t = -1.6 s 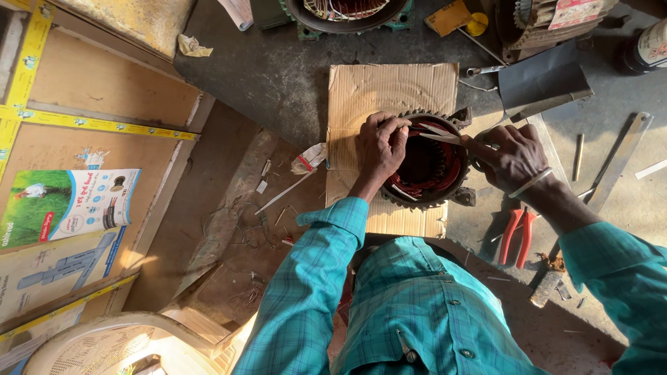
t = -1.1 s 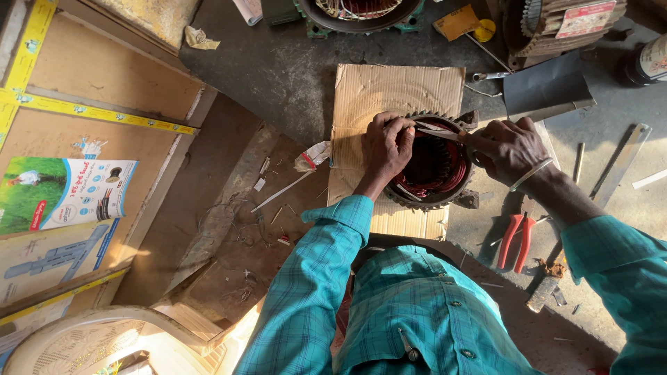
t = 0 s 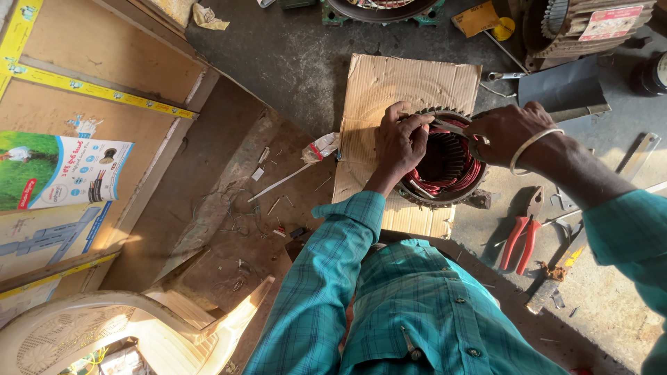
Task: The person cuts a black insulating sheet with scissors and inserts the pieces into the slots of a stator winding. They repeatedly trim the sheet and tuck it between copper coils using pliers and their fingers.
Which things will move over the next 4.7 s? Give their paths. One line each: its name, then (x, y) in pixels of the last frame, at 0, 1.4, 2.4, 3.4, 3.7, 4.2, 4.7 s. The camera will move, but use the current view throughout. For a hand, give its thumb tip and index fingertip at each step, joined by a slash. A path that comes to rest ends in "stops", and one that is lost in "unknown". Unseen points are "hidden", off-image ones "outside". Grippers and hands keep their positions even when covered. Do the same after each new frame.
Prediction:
green-handled scissors: (462, 131) (467, 125) (624, 218) (509, 331) outside (574, 339) (587, 269)
black insulating sheet: (563, 93) (563, 93) (563, 93) (563, 93) (563, 93) outside (539, 251)
left hand: (426, 128)/(430, 121) (426, 129)/(432, 119) (424, 126)/(421, 106) (517, 185)/(519, 169) (519, 147)/(521, 124) (607, 192)/(633, 164) (488, 236)/(496, 217)
right hand: (472, 141)/(466, 137) (477, 144)/(470, 129) (636, 227)/(616, 213) (497, 337)/(510, 330) outside (564, 347)/(562, 321) (541, 272)/(568, 262)

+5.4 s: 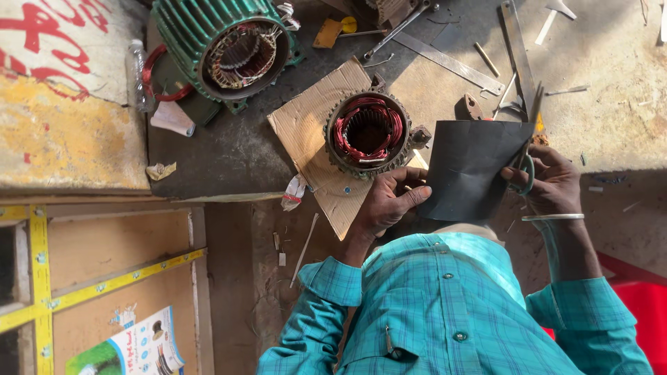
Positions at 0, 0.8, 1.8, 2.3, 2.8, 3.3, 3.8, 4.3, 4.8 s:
green-handled scissors: (528, 141) (547, 138) (541, 116) (541, 106) (542, 109) (517, 144) (492, 159) (489, 160) (485, 163)
black insulating sheet: (474, 170) (489, 134) (467, 95) (475, 114) (477, 114) (434, 122) (429, 124) (426, 125) (440, 147)
left hand: (430, 191)/(430, 175) (471, 145)/(457, 124) (442, 110)/(437, 91) (456, 127)/(450, 110) (459, 142)/(440, 106) (403, 137)/(406, 93) (412, 131)/(421, 95) (408, 130)/(418, 95) (420, 145)/(436, 115)
right hand: (508, 172)/(519, 149) (561, 153)/(537, 140) (525, 146)/(520, 120) (511, 142)/(520, 118) (515, 142)/(520, 123) (515, 174)/(503, 145) (494, 189)/(482, 157) (491, 189)/(482, 159) (486, 192)/(480, 166)

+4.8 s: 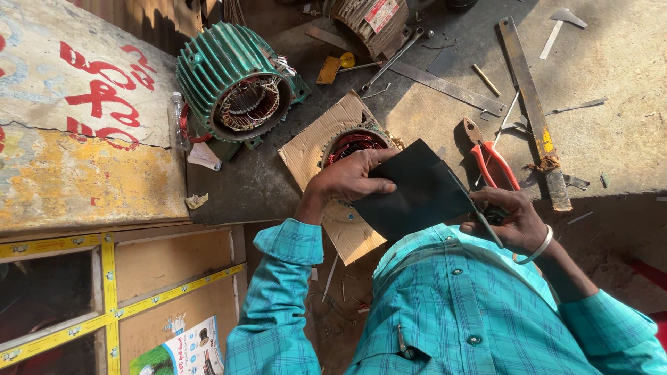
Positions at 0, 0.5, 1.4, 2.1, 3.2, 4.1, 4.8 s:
green-handled scissors: (471, 203) (470, 204) (468, 191) (495, 173) (516, 147) (482, 201) (499, 191)
black insulating sheet: (414, 193) (417, 202) (426, 209) (428, 182) (445, 144) (408, 157) (422, 166)
left hand: (394, 191)/(412, 159) (399, 201)/(421, 172) (409, 208)/(433, 177) (408, 186)/(422, 149) (432, 178)/(425, 163) (393, 174)/(379, 143) (398, 171)/(388, 147)
right hand: (471, 234)/(467, 205) (468, 233)/(464, 209) (470, 227)/(462, 198) (488, 208)/(484, 187) (482, 170)/(493, 154) (478, 230)/(469, 202) (497, 206)/(491, 186)

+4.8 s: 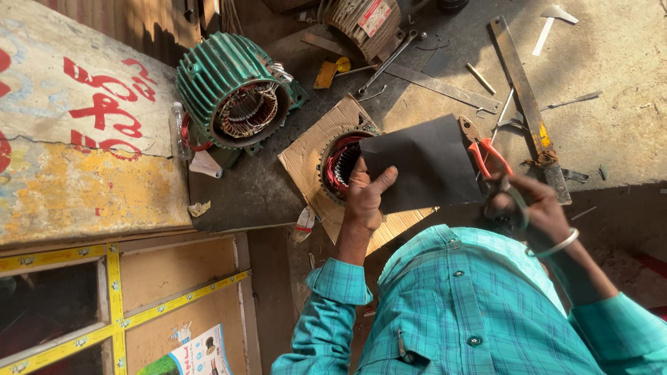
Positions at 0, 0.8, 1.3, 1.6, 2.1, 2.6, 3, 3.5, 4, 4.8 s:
green-handled scissors: (500, 187) (504, 159) (481, 194) (478, 198) (475, 195) (477, 195) (476, 191) (486, 187) (499, 179) (559, 156)
black insulating sheet: (421, 165) (447, 189) (403, 153) (407, 155) (406, 155) (418, 169) (419, 172) (439, 188) (453, 199) (439, 182)
left hand: (397, 171)/(387, 148) (432, 190)/(429, 176) (384, 167)/(378, 156) (387, 169)/(383, 158) (387, 171)/(382, 159) (398, 180)/(395, 169) (400, 182)/(398, 173) (418, 195)/(413, 180) (431, 205)/(428, 189) (422, 191)/(414, 173)
right hand: (499, 203)/(492, 183) (479, 187)/(490, 162) (480, 227)/(472, 199) (473, 228)/(467, 199) (470, 226)/(467, 199) (465, 222)/(463, 200) (468, 219)/(465, 202) (475, 212)/(475, 196) (487, 205)/(490, 181) (531, 180)/(544, 156)

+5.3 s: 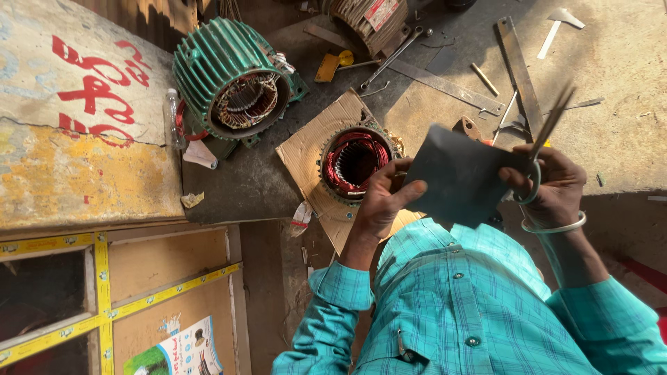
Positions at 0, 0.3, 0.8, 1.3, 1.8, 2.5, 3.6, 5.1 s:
green-handled scissors: (538, 146) (529, 147) (476, 200) (465, 203) (472, 201) (475, 192) (498, 177) (503, 167)
black insulating sheet: (459, 175) (439, 160) (396, 158) (401, 162) (416, 174) (431, 183) (453, 208) (422, 154)
left hand: (425, 188)/(425, 167) (435, 188)/(426, 167) (384, 166)/(384, 154) (389, 170)/(389, 161) (404, 179)/(405, 175) (416, 189)/(419, 179) (437, 212)/(439, 192) (409, 173)/(404, 166)
right hand: (505, 174)/(517, 153) (491, 169)/(505, 153) (475, 228)/(467, 202) (462, 233)/(457, 207) (461, 226)/(463, 209) (471, 221)/(468, 199) (488, 203)/(488, 184) (483, 193)/(484, 171)

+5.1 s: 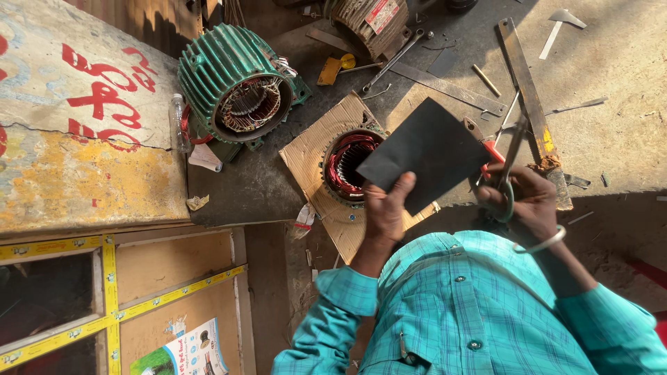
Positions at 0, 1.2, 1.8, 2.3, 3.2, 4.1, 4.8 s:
green-handled scissors: (508, 169) (474, 200) (486, 196) (485, 194) (502, 181) (539, 151) (536, 155)
black insulating sheet: (425, 156) (416, 167) (438, 195) (441, 197) (442, 191) (472, 193) (472, 202)
left hand: (412, 175)/(407, 169) (401, 180)/(404, 176) (420, 200)/(424, 192) (423, 206)/(426, 193) (432, 204)/(429, 189) (423, 194)/(430, 197) (428, 206)/(437, 199)
right hand: (487, 196)/(488, 174) (467, 224)/(466, 202) (475, 224)/(473, 205) (476, 217)/(472, 198) (484, 212)/(488, 188) (508, 185)/(515, 162) (510, 192)/(513, 168)

